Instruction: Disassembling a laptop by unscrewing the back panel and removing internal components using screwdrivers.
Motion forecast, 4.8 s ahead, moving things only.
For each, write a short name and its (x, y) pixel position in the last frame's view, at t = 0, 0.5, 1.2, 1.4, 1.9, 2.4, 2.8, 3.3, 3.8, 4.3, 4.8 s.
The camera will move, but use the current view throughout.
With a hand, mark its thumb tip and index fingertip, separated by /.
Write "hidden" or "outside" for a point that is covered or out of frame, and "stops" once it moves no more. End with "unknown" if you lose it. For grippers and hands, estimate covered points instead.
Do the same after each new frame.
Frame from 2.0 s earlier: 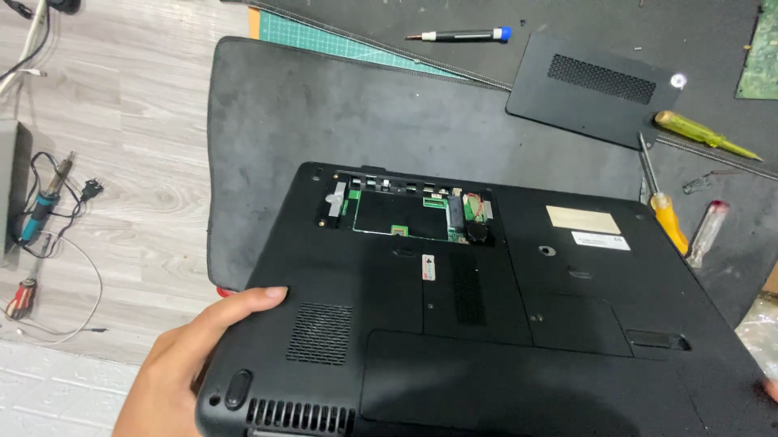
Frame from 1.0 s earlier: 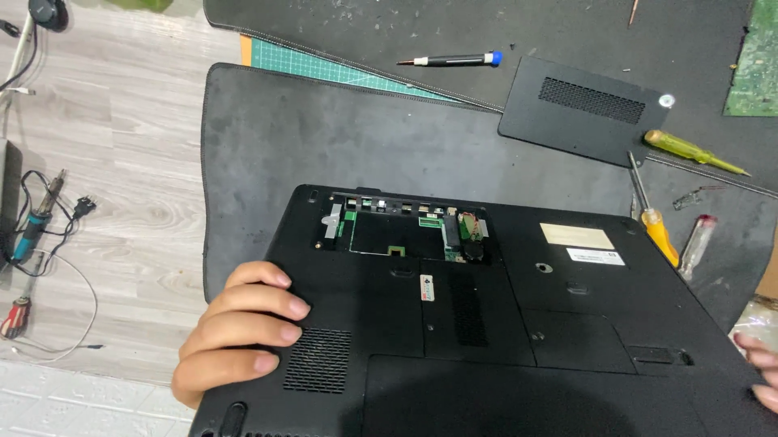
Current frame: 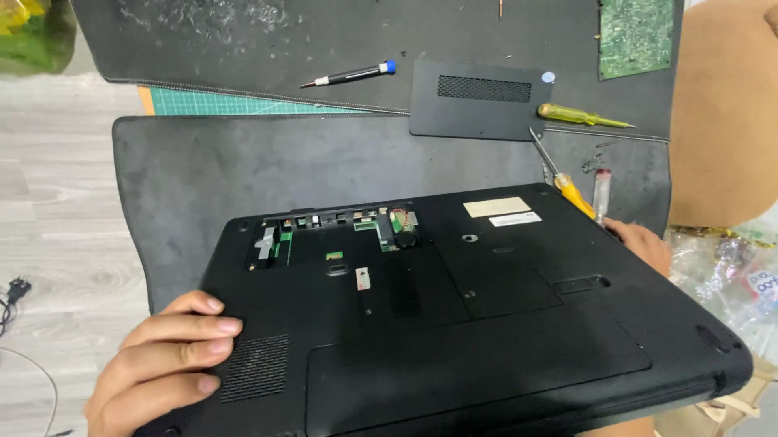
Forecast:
black laptop: (419, 303) (409, 311) (398, 322) (395, 322) (383, 314) (378, 314) (381, 314) (380, 312) (376, 314) (367, 315) (367, 316)
black precision screwdriver with blue cap: (353, 75) (353, 75) (353, 75) (342, 71) (323, 233) (337, 223) (335, 231) (328, 237) (310, 234) (271, 240) (246, 236)
clear and red tester screwdriver: (602, 194) (619, 184) (589, 201) stops
left hand: (166, 417)/(217, 382) (183, 426)/(218, 410) (194, 406)/(213, 404) (203, 402)/(214, 406) (211, 388)/(213, 403) (212, 387)/(213, 405) (216, 387)/(214, 404) (218, 385)/(216, 402) (215, 389)/(214, 404) (208, 395)/(215, 405) (212, 397)/(216, 405)
right hand: (605, 244)/(604, 220) (646, 217)/(640, 212) (402, 100)/(393, 56) (374, 62)/(377, 54) (371, 234)/(354, 227) (376, 231)/(364, 223) (367, 248)/(362, 238) (383, 258)/(361, 249) (351, 243)/(334, 244) (319, 250)/(305, 248) (292, 252)/(282, 244)

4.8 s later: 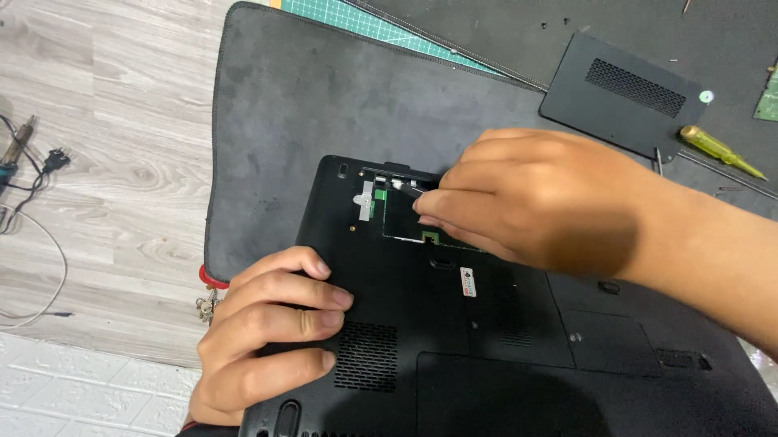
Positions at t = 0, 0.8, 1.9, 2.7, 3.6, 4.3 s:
black laptop: (517, 316) (513, 312) (487, 312) (466, 270) (476, 252) (477, 250)
black precision screwdriver with blue cap: (416, 192) (438, 192) (721, 388) (610, 379) (624, 372) (664, 348)
left hand: (327, 350)/(332, 360) (323, 348)/(331, 360) (310, 359)/(315, 370) (305, 339)/(267, 252) (328, 290)/(282, 239) (404, 272)/(394, 238)
right hand: (437, 222)/(422, 209) (460, 221)/(440, 202) (773, 400)/(738, 397) (567, 367)/(580, 329) (580, 335)/(604, 321) (596, 331)/(678, 309)

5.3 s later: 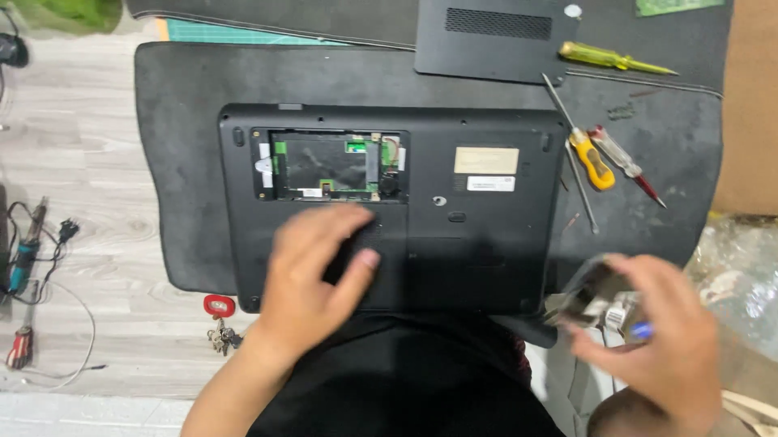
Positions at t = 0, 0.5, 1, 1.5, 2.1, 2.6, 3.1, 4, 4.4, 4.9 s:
black precision screwdriver with blue cap: (639, 330) (469, 352) (451, 296) (402, 198) (381, 200) (392, 207) (473, 178) (444, 214) (475, 187) (355, 216)
hard drive in metal caddy: (592, 297) (429, 279) (354, 256) (334, 167) (322, 164) stops
left hand: (370, 252)/(367, 219) (408, 349)/(461, 223) (373, 328)/(323, 232) (267, 197)/(221, 156) (278, 192)/(244, 150) (283, 194)/(274, 172) (322, 223)/(292, 180) (346, 222)/(343, 175) (315, 239)/(295, 187) (268, 188)/(221, 135)
right hand: (575, 327)/(609, 262) (439, 317)/(401, 309) (387, 302)/(389, 240) (359, 196)/(352, 173) (340, 196)/(335, 171) (402, 176)/(346, 170) (442, 155)/(424, 137) (424, 186)/(402, 166) (450, 157)/(434, 137) (334, 212)/(295, 186)

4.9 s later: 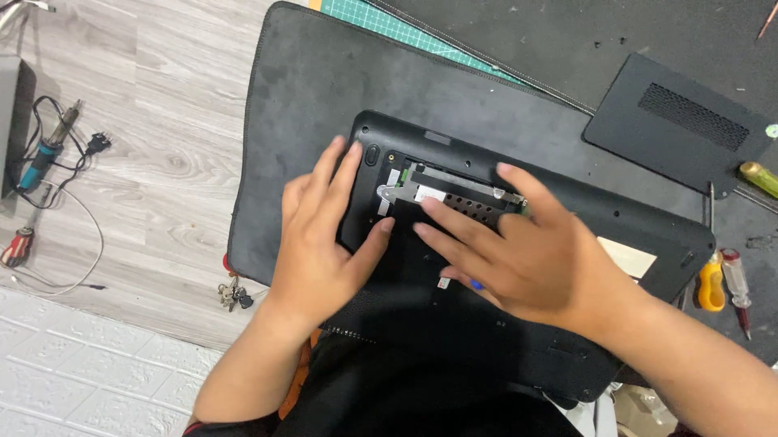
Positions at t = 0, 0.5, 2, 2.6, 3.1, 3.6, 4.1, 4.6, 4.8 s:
black precision screwdriver with blue cap: (477, 285) (471, 272) (651, 39) (598, 118) outside outside outside outside outside
tiny black screw: hidden hidden hidden hidden hidden (522, 373) (519, 395) (516, 410) (512, 407)
left hand: (386, 220)/(356, 150) (404, 214)/(376, 134) (400, 204)/(376, 130) (370, 206)/(361, 169) (512, 389)/(527, 374) (514, 366)/(524, 359) (518, 391)/(520, 387) (517, 409)/(515, 403) (515, 407)/(516, 401)
right hand: (449, 268)/(417, 227) (449, 268)/(414, 216) (607, 39)/(612, 37) (615, 104)/(590, 102) (552, 405)/(530, 383) (535, 391)/(533, 378) outside outside outside

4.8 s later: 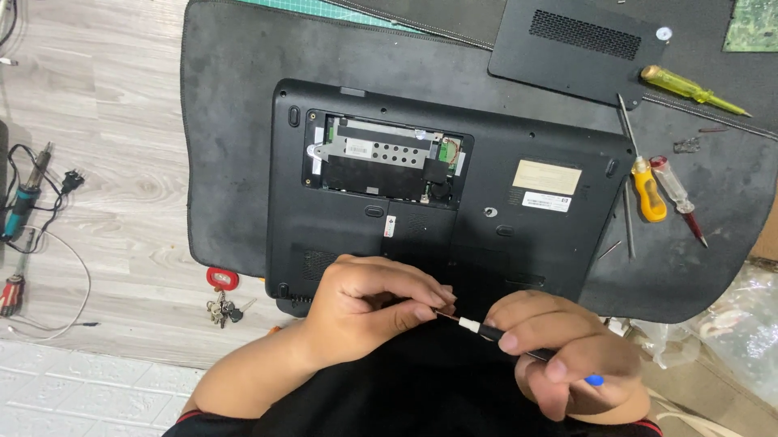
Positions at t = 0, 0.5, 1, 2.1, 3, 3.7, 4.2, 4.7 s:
black precision screwdriver with blue cap: (525, 346) (482, 320) (485, 288) (468, 230) (375, 141) (363, 148) (355, 154) (344, 157)
tiny black screw: (435, 311) (418, 283) (421, 286) (407, 234) (316, 154) (306, 152) (302, 152) hidden
left hand: (437, 310)/(439, 305) (408, 284)/(410, 279) (415, 286)/(416, 281) (302, 197)/(283, 181) (330, 189)/(296, 148) (332, 188)/(299, 146) (331, 187)/(300, 149) (335, 185)/(311, 157)
right hand: (550, 390)/(558, 367) (521, 346)/(490, 343) (520, 289)/(502, 287) (509, 211)/(491, 217) (377, 132)/(390, 130) (360, 149)/(376, 143) (349, 159)/(367, 152) (327, 157)/(337, 158)

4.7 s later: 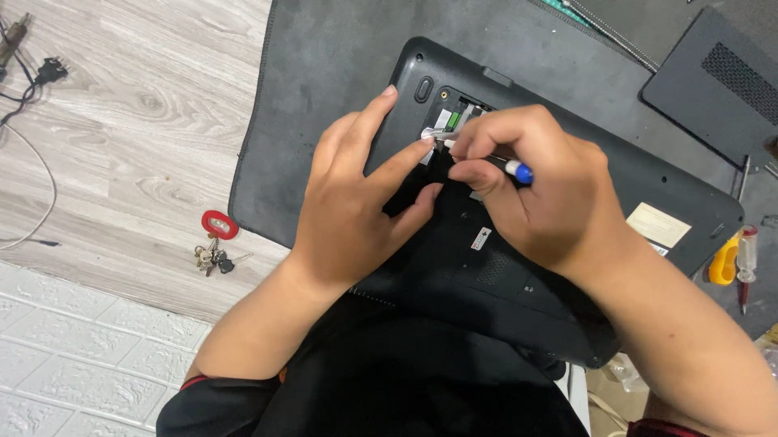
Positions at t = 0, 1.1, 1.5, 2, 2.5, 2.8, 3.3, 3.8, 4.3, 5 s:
black precision screwdriver with blue cap: (489, 159) hidden hidden hidden (424, 161) (432, 158) (448, 153) (465, 148) (467, 130) (470, 111)
left hand: (433, 177)/(428, 142) (383, 155)/(423, 117) (438, 131)/(428, 129) (416, 126)/(432, 133) (437, 160)/(433, 134) (425, 128)/(433, 138) (412, 127)/(448, 149) (425, 128)/(446, 130) (340, 130)/(382, 111) (462, 146)/(450, 118)
right hand: (465, 153)/(477, 158) (449, 133)/(412, 123) (447, 154)/(408, 124) (459, 160)/(419, 136) (460, 163)/(421, 142) (467, 161)/(427, 143) (469, 154)/(430, 139) (461, 147)/(428, 135) (452, 155)/(422, 149) (485, 83)/(518, 144)

